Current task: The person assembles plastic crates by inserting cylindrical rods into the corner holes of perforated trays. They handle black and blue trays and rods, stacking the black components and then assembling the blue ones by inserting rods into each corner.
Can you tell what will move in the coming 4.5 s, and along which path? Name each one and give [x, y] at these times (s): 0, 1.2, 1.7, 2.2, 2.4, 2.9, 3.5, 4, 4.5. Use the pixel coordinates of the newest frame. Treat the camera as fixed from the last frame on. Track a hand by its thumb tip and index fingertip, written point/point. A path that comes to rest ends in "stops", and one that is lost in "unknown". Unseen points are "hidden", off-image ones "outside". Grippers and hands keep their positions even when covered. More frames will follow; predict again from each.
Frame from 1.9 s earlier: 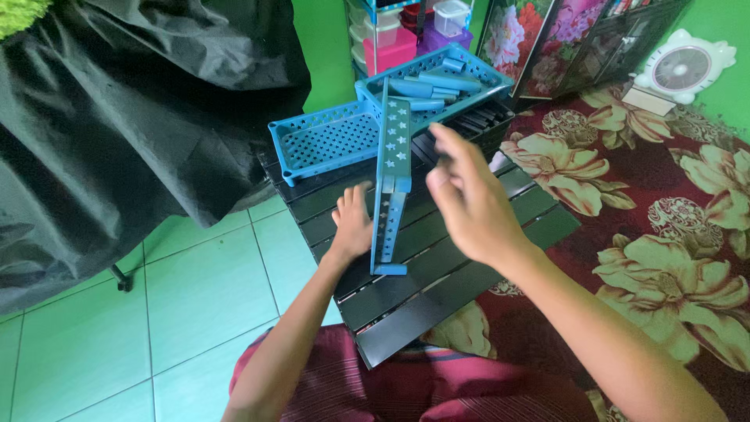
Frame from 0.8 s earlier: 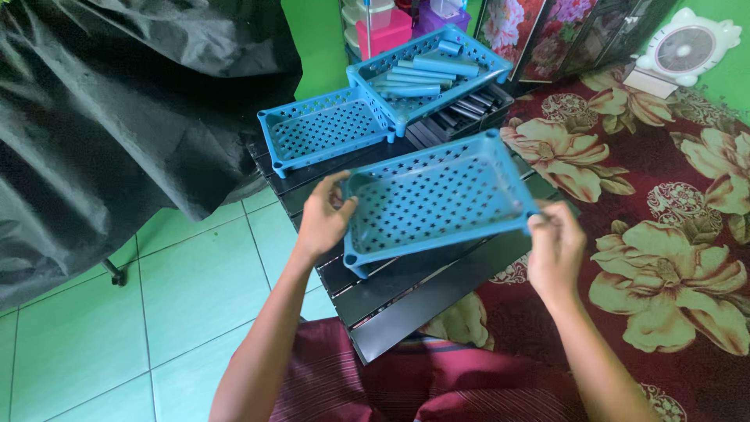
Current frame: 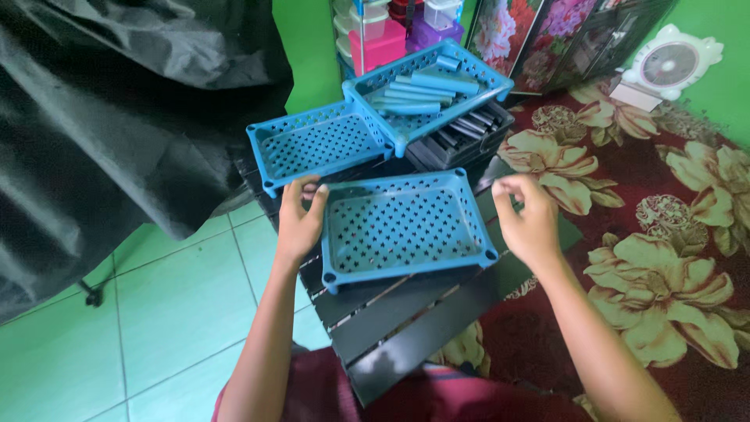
blue perforated tray with short legs: [404, 229] [403, 223] [405, 225] [413, 225] [413, 225] [410, 221] [420, 194] [348, 183] [345, 180]
short blue plastic rod: [446, 62] [442, 55] [449, 59] [496, 196] [514, 207] [542, 211] [576, 221] [510, 212] [409, 206]
left hand: [324, 190]/[317, 177] [321, 189]/[323, 175] [323, 189]/[323, 175] [348, 201]/[343, 186] [437, 260]/[435, 234] [461, 259]/[465, 250] [435, 243]/[427, 237] [378, 228]/[358, 218] [367, 238]/[351, 189]
right hand: [495, 188]/[500, 185] [447, 50]/[455, 55] [465, 61]/[465, 63] [510, 205]/[513, 191] [524, 212]/[521, 198] [551, 217]/[549, 216] [565, 226]/[580, 191] [512, 216]/[513, 198] [417, 218]/[414, 187]

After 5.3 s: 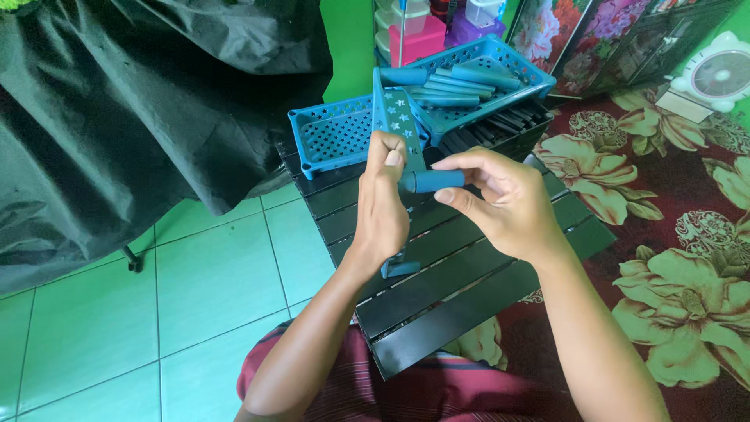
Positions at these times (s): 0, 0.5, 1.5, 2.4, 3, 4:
short blue plastic rod: [439, 181] [440, 181] [423, 181] [439, 179] stops
right hand: [444, 196]/[440, 167] [444, 181]/[446, 184] [440, 180]/[433, 181] [442, 190]/[441, 189] [435, 190]/[442, 164] [434, 188]/[445, 165]

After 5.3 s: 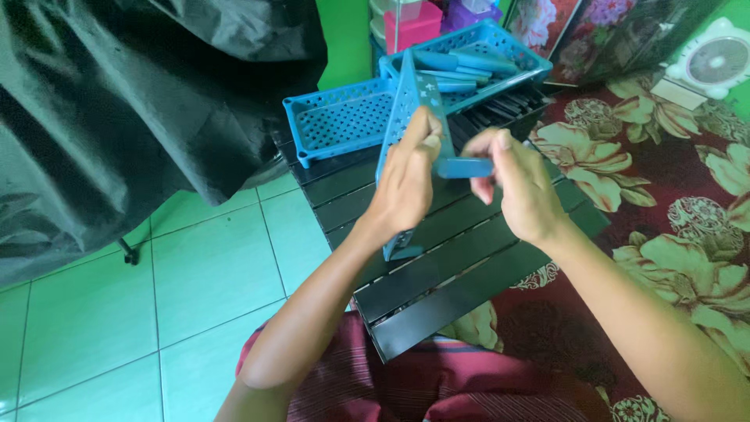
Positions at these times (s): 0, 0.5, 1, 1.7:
left hand: [426, 143]/[430, 144] [421, 145]/[420, 142] [414, 136]/[421, 142] [435, 138]/[436, 117]
right hand: [496, 142]/[468, 170] [454, 173]/[460, 157] [453, 173]/[460, 156] [481, 152]/[478, 180]

